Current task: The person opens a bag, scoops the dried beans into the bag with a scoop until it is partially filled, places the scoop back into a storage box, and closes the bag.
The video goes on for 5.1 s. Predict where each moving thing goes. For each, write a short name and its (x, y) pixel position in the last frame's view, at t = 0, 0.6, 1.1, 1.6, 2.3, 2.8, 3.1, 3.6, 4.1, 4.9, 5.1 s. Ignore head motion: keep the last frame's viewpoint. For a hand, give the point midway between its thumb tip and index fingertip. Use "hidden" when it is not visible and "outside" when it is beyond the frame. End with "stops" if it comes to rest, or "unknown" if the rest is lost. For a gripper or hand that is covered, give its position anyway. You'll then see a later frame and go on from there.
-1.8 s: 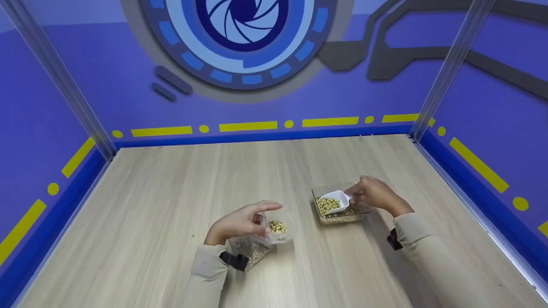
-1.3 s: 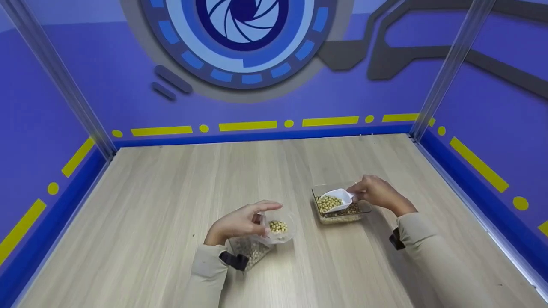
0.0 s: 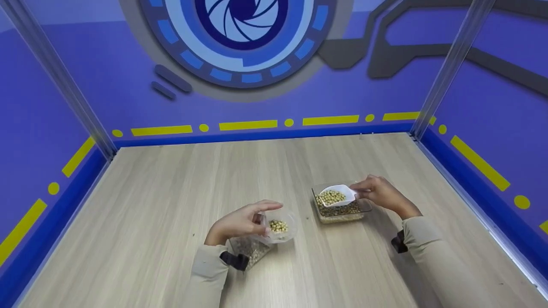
white plastic scoop: (342, 196) (342, 196) (340, 194) (335, 192) (321, 193) (309, 198) (303, 203) (297, 209) stops
right hand: (355, 195) (355, 196) (354, 194) (349, 191) (335, 193) (324, 197) (317, 201) (312, 207) stops

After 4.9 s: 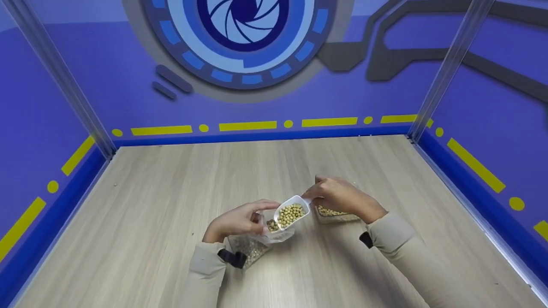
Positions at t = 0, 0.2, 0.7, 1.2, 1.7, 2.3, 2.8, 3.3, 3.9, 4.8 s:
white plastic scoop: (295, 210) (295, 211) (295, 211) (295, 209) (296, 206) (298, 201) (310, 194) (330, 190) (353, 192) (355, 196)
right hand: (309, 205) (310, 205) (309, 206) (309, 205) (308, 201) (312, 195) (327, 191) (346, 187) (367, 190) (367, 188)

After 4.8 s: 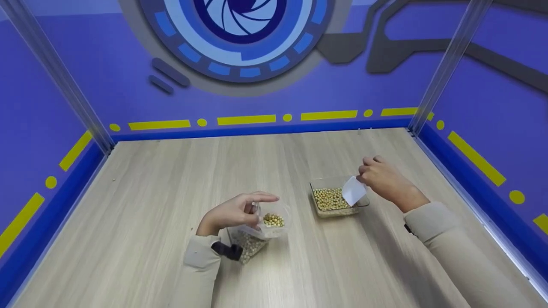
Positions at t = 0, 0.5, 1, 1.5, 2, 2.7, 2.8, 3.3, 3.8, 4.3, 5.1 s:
white plastic scoop: (355, 190) (353, 194) (349, 197) (346, 197) (343, 197) (341, 199) stops
right hand: (366, 182) (366, 190) (363, 194) (360, 196) (357, 197) (356, 196) (355, 195) (350, 196) (350, 199) (352, 200) (355, 195)

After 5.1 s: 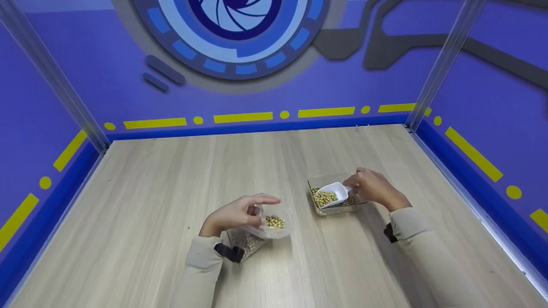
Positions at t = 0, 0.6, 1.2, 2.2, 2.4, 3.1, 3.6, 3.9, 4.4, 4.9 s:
white plastic scoop: (335, 194) (336, 193) (336, 193) (338, 188) (334, 187) (320, 190) (305, 202) (300, 204) stops
right hand: (353, 192) (353, 191) (351, 190) (351, 187) (348, 186) (335, 188) (320, 198) (315, 201) stops

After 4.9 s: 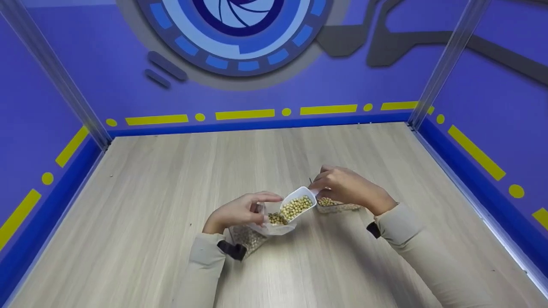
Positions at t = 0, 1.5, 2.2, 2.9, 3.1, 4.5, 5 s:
white plastic scoop: (301, 203) (305, 199) (325, 187) (335, 185) (338, 187) (342, 192) (342, 192)
left hand: (276, 213) (276, 212) (276, 211) (267, 202) (267, 205) (266, 205) (264, 200)
right hand: (316, 198) (319, 192) (340, 186) (350, 187) (352, 188) (299, 229) (298, 220)

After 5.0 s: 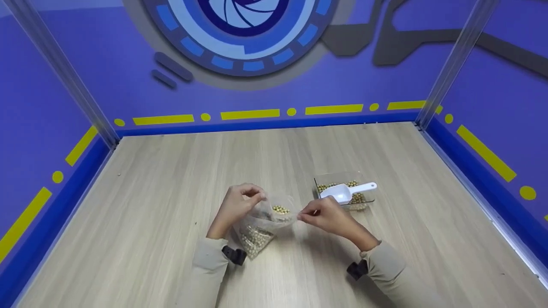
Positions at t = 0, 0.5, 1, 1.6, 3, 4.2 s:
clear plastic zip bag of beans: (264, 225) (273, 218) (287, 209) stops
right hand: (302, 221) (308, 205) (320, 194) (322, 192) (317, 192) (310, 197)

